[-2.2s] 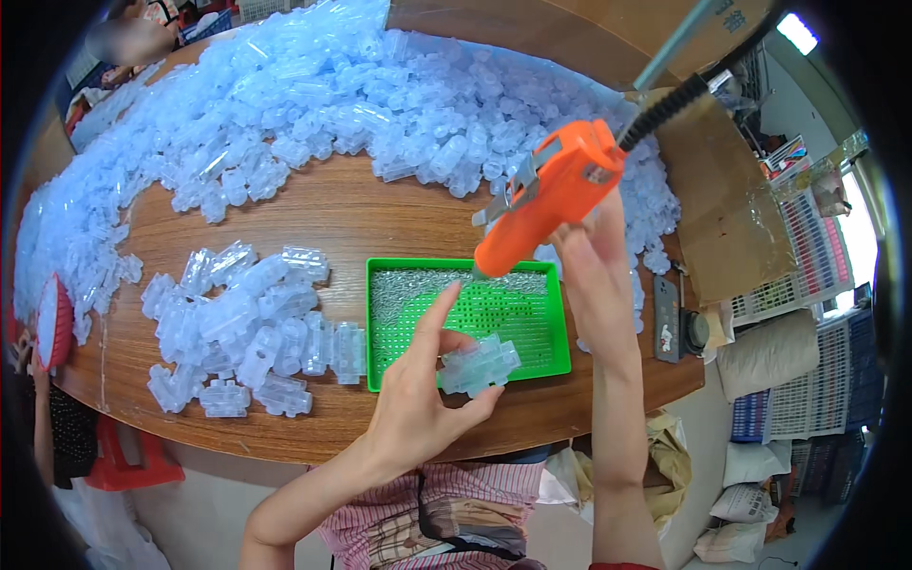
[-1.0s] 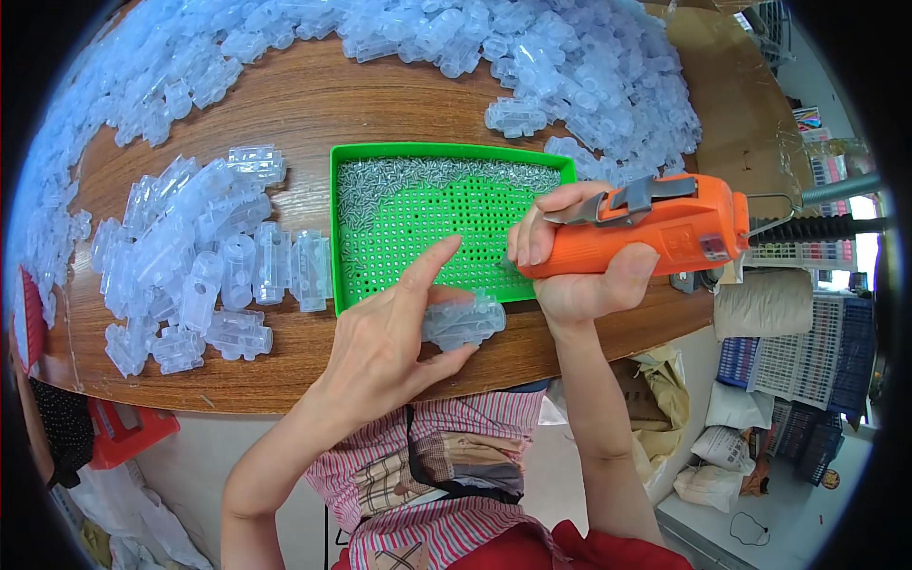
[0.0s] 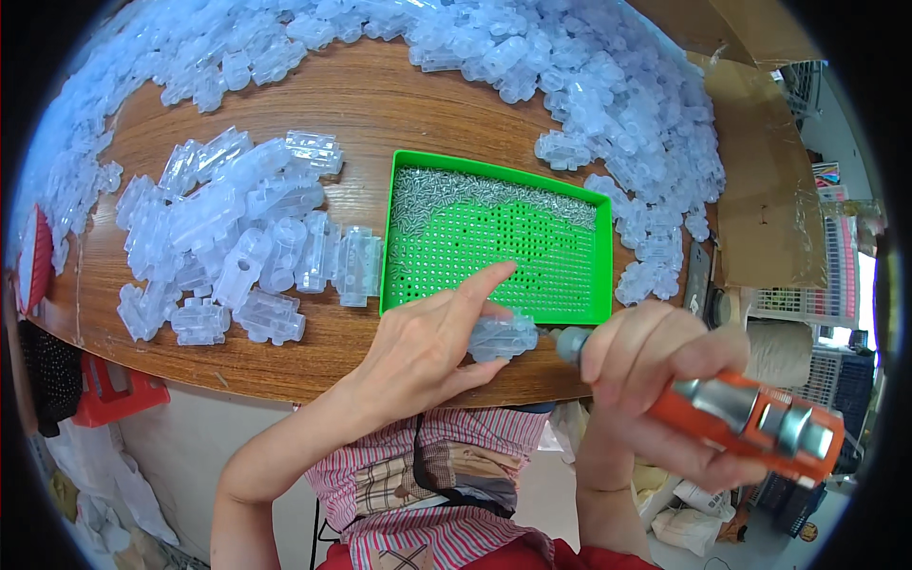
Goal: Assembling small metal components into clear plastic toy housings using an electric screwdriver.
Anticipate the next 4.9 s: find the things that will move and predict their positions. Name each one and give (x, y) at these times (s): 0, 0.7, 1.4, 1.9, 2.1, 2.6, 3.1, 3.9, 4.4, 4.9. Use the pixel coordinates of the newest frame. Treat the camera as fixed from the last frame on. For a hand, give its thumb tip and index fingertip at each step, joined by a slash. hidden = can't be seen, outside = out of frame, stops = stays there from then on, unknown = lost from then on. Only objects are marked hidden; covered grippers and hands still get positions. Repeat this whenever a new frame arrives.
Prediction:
orange electric screwdriver: (712, 403) (615, 419) (698, 224) (605, 58) (605, 58) (605, 58) (667, 140) (660, 260) (659, 263) (669, 389)
clear plastic toy housing: (636, 284) (636, 284) (636, 284) (636, 284) (632, 284) (579, 332) (502, 337) stops
left hand: (492, 359)/(507, 264) (501, 365)/(512, 281) (189, 182)/(150, 136) (248, 200)/(245, 131) (407, 303)/(450, 206) (554, 390)/(612, 272) (507, 371)/(506, 279) (500, 355)/(490, 303) stops
right hand: (753, 496)/(694, 359) (645, 534)/(575, 371) (724, 279)/(675, 173) (628, 301)/(648, 264) (604, 292)/(646, 272) (557, 366)/(624, 283) (676, 185)/(680, 96) (638, 252)/(585, 211) (641, 259)/(587, 213) (714, 485)/(647, 342)

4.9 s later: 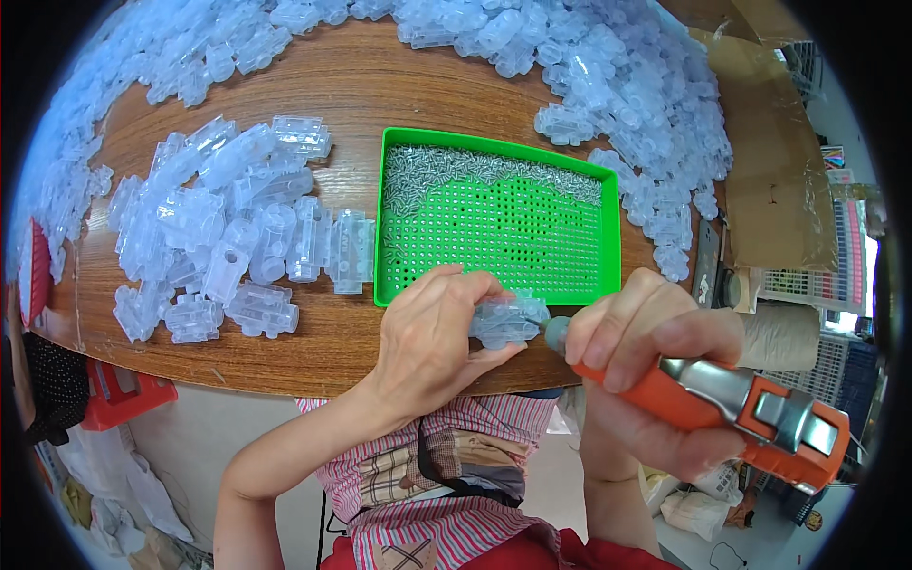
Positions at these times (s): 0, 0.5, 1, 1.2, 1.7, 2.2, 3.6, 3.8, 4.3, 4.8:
orange electric screwdriver: (705, 399) (650, 405) (776, 264) (737, 186) (750, 32) stops
clear plastic toy housing: (507, 319) (511, 321) (484, 302) (269, 172) (293, 108) (345, 11) (139, 178) (137, 181) (125, 182) (114, 183)
clear plastic toy housing: hidden hidden hidden hidden hidden (651, 201) (628, 255) (623, 255) (573, 262) (516, 290)
left hand: (509, 341)/(495, 286) (515, 337)/(506, 286) (482, 326)/(471, 251) (284, 207)/(236, 136) (233, 352)/(299, 143) unknown
right hand: (735, 492)/(670, 332) (643, 478)/(607, 344) (795, 268)/(709, 166) (692, 176)/(674, 137) (666, 197)/(675, 175) (646, 209)/(660, 192) (675, 253)/(659, 234) (670, 254)/(655, 234) (627, 253)/(604, 231) (632, 215)/(638, 172)

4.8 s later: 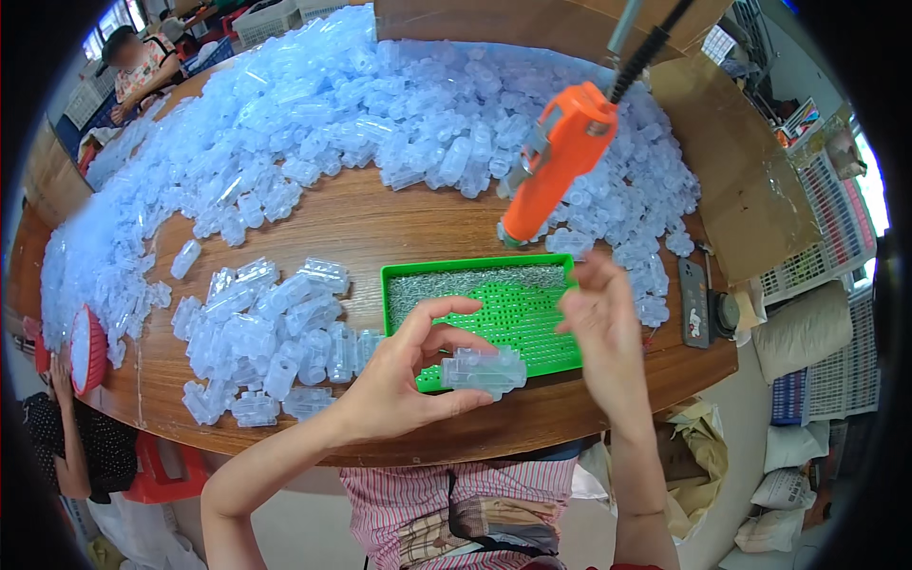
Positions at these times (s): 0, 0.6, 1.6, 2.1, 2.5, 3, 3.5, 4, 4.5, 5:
orange electric screwdriver: (559, 160) (570, 223) (607, 252) (625, 267) (614, 311) (605, 318) (602, 323) (564, 421) (533, 421) (603, 343)
clear plastic toy housing: (483, 370) (200, 263) (419, 362) (437, 421) (501, 412) (489, 394) (490, 393) (487, 394) (487, 397) (492, 389)
left hand: (482, 401)/(476, 317) (196, 259)/(195, 245) (423, 411)/(425, 287) (437, 443)/(468, 367) (475, 429)/(510, 375) (472, 418)/(495, 351) (485, 412)/(487, 352) (480, 412)/(480, 352) (484, 408)/(483, 357) (480, 410)/(480, 347)
right hand: (563, 296)/(575, 256) (555, 248)/(565, 199) (561, 278)/(565, 217) (557, 271)/(558, 251) (578, 312)/(550, 286) (580, 325)/(542, 291) (587, 330)/(543, 294) (632, 510)/(563, 377) (578, 509)/(527, 396) (658, 358)/(570, 283)

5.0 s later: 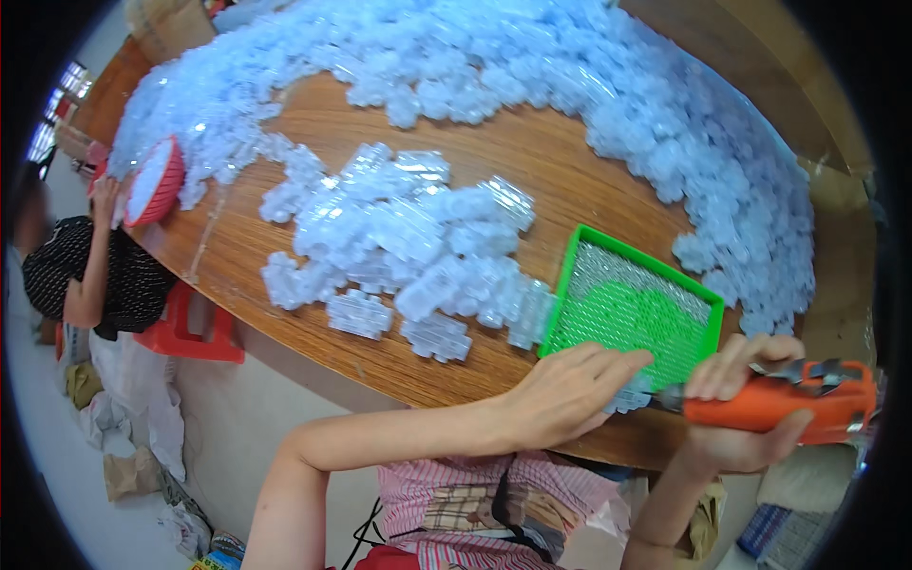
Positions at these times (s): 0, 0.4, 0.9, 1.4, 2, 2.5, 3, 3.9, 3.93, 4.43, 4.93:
orange electric screwdriver: (772, 399) (786, 318) (718, 234) (718, 234) (718, 234) (764, 317) (751, 360) (766, 452) (759, 453) (736, 446) (755, 414)
clear plastic toy housing: (628, 393) (328, 149) hidden hidden hidden hidden hidden hidden hidden hidden hidden
clear plastic toy housing: (698, 252) (698, 252) (698, 252) (705, 253) (667, 363) (615, 399) (630, 405) (634, 398) (632, 397) (630, 394) (637, 399)
left hand: (601, 407)/(643, 349) (332, 169)/(319, 133) (310, 161)/(330, 99) (584, 306)/(643, 246) (636, 395)/(672, 328) (596, 428)/(617, 360) (611, 438)/(621, 362) (616, 424)/(629, 366) (616, 422)/(629, 365) (619, 420)/(635, 364) (631, 420)/(636, 370)
right hand: (805, 428)/(766, 336) (786, 330)/(773, 268) (721, 273)/(720, 254) (689, 266)/(704, 252) (722, 330)/(750, 280) (755, 330)/(733, 270) (753, 372)/(720, 300) (774, 511)/(770, 373) (763, 535)/(769, 392) (711, 538)/(707, 409) (759, 468)/(739, 340)

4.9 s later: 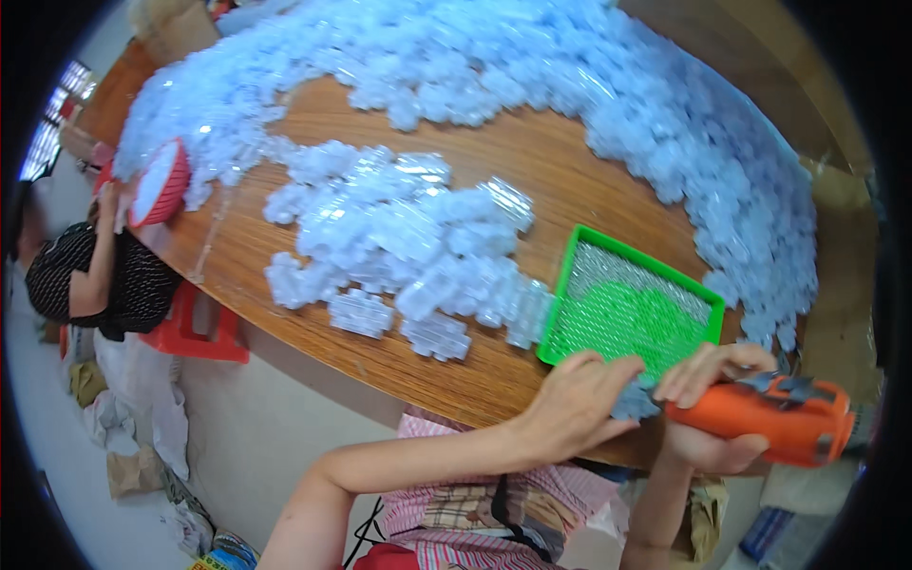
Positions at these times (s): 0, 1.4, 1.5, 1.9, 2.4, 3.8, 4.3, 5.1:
orange electric screwdriver: (755, 415) (778, 166) (778, 166) (778, 166) (794, 268) (746, 367) (742, 441) (724, 465)
clear plastic toy housing: (724, 286) (725, 292) (738, 296) (697, 352) (630, 386) (619, 394) (623, 394) (628, 390)
left hand: (630, 420)/(635, 370) (529, 275)/(561, 186) (548, 299)/(590, 217) (636, 384)/(688, 372) (609, 408)/(640, 342) (597, 410)/(620, 347) (601, 412)/(619, 350) (613, 409)/(630, 356)
right hand: (759, 470)/(739, 340) (713, 307)/(736, 284) (724, 312)/(746, 293) (679, 379)/(711, 341) (770, 295)/(781, 240) (723, 371)/(694, 317) (730, 542)/(731, 407) (682, 535)/(690, 404)

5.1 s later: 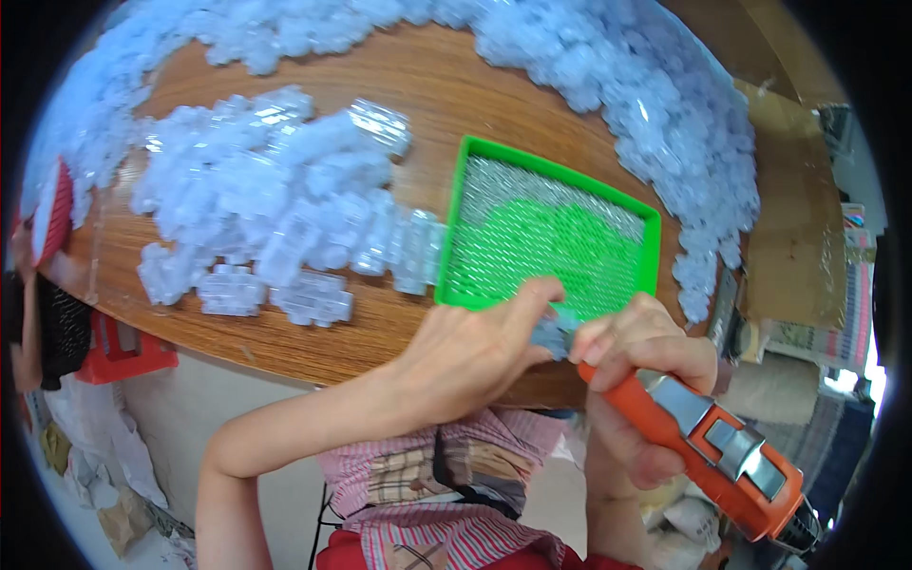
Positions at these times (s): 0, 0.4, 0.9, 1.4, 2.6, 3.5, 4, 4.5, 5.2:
orange electric screwdriver: (694, 442) (752, 256) (718, 185) (718, 185) (718, 185) (718, 232) (702, 260) (708, 275) (698, 431)
clear plastic toy housing: (553, 333) (448, 244) hidden hidden hidden hidden hidden hidden hidden
clear plastic toy housing: hidden hidden hidden (685, 275) (603, 316) (557, 338) (551, 335) stops
left hand: (540, 354)/(549, 292) (427, 278)/(414, 175) (181, 157)/(172, 114) (305, 232)/(323, 110) (579, 364)/(584, 245) (530, 367)/(558, 272) (526, 363)/(548, 286) (525, 359)/(541, 287) (537, 360)/(552, 305)
right hand: (647, 515)/(635, 354) (752, 256)/(717, 192) (741, 233)/(718, 184) (668, 279)/(712, 270) (541, 343)/(660, 290) (691, 229)/(660, 183) (677, 255)/(637, 202) (683, 276)/(642, 201) (666, 492)/(650, 358)

